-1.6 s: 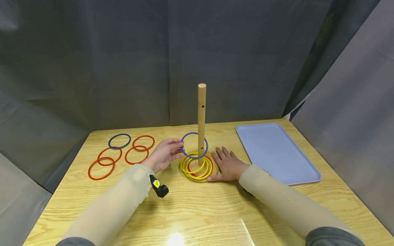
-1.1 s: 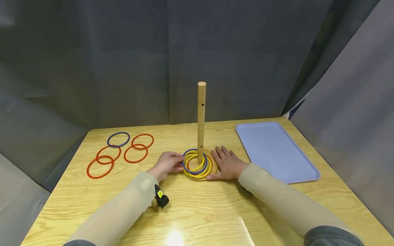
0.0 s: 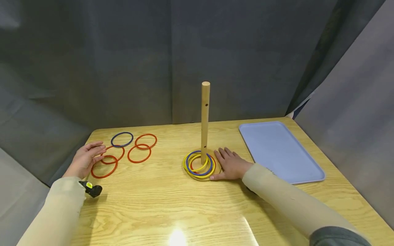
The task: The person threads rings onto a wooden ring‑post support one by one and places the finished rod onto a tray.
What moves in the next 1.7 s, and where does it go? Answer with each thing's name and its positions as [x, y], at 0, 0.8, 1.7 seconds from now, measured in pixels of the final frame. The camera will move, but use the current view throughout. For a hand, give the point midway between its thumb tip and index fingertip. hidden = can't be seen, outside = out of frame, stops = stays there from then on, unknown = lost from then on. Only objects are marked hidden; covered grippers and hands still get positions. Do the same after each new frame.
left hand: [113, 144] [104, 157] [103, 156]

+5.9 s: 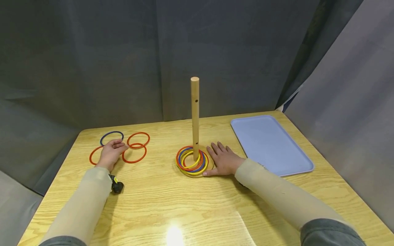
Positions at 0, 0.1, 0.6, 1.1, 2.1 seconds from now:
left hand: [134, 142] [135, 144] [133, 147] [133, 152] [135, 150]

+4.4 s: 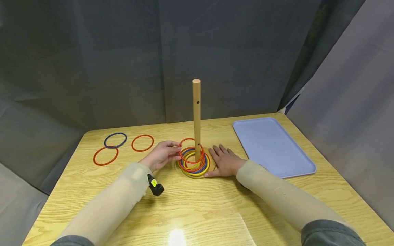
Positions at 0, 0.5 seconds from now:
red plastic ring: [191, 150] [190, 160]

